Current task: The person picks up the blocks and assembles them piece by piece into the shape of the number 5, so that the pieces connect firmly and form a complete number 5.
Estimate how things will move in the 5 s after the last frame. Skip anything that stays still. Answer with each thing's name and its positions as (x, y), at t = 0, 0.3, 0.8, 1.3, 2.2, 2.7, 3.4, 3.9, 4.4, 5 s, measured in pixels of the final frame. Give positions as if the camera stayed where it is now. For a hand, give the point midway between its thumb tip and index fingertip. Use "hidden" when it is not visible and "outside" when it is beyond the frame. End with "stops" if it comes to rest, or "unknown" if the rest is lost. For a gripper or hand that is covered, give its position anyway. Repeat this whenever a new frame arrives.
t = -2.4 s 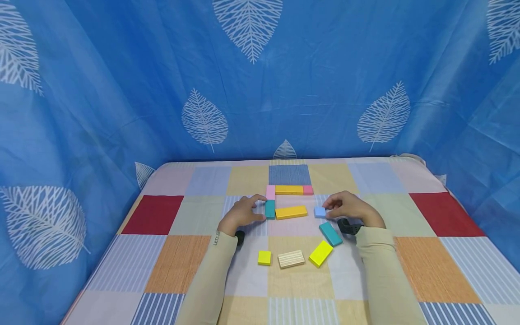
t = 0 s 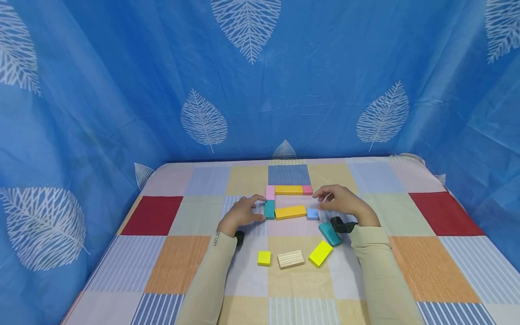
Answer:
teal rectangular block: (330, 235) (330, 235) (330, 235) (330, 235) (330, 235) (331, 234) (323, 232) (318, 231) (316, 229) (315, 228)
right hand: (318, 204) (315, 199) (314, 200) (320, 217) (335, 233) (338, 235) (331, 235) (324, 234) stops

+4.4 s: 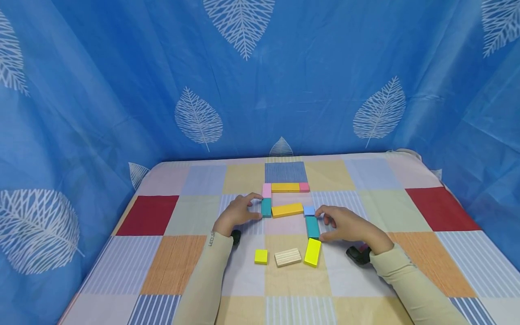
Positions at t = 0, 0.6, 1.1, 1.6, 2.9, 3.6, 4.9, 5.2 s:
right hand: (319, 231) (319, 229) (319, 229) (320, 230) (318, 246) (317, 249) stops

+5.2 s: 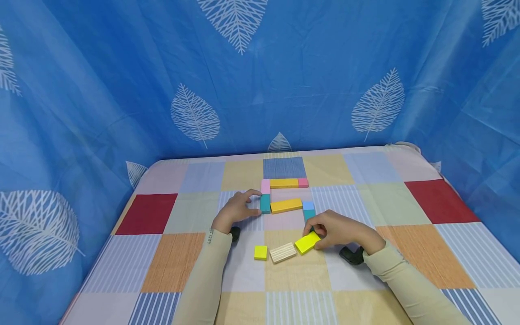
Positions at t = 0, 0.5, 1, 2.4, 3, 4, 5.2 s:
right hand: (312, 246) (312, 245) (312, 245) (308, 244) (298, 241) (287, 253) (288, 249)

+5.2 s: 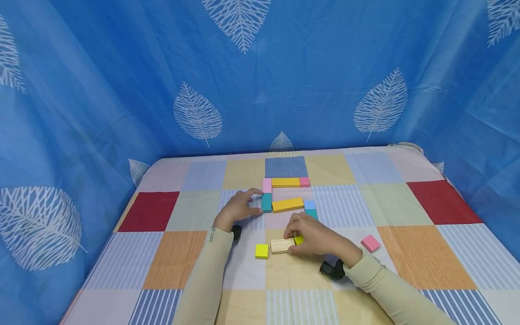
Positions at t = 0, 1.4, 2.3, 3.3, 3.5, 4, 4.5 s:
left hand: (264, 203) (264, 204) (261, 200) (266, 228) (266, 234) (264, 248) (259, 254)
right hand: (289, 248) (287, 246) (305, 230) (343, 220) (350, 222) (368, 231) (377, 242)

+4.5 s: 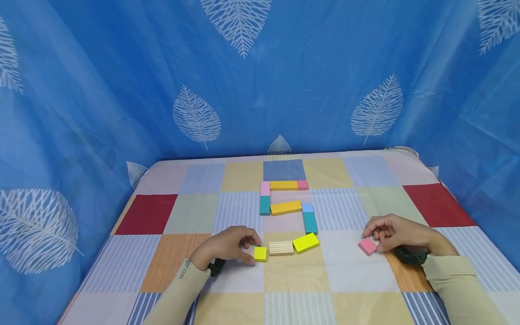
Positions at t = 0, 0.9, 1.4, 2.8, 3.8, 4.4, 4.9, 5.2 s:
small pink square block: (367, 246) (367, 246) (367, 246) (365, 244) (351, 237) (338, 232) (329, 228) (323, 227)
right hand: (375, 244) (375, 245) (373, 246) (372, 245) (357, 237) (344, 231) (333, 228) (328, 228)

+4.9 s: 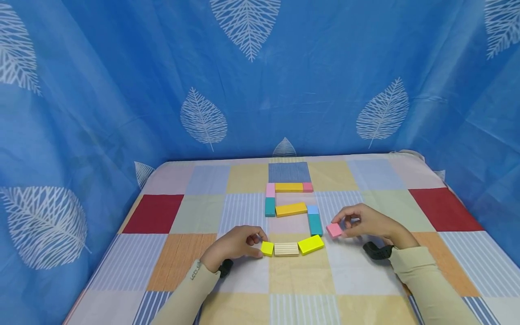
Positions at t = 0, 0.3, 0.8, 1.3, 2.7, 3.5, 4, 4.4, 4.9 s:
small pink square block: (335, 230) (329, 229) (321, 228) (313, 228) (292, 227) (282, 229) (277, 231) stops
right hand: (339, 230) (334, 230) (326, 230) (318, 229) (296, 228) (285, 229) (281, 231) stops

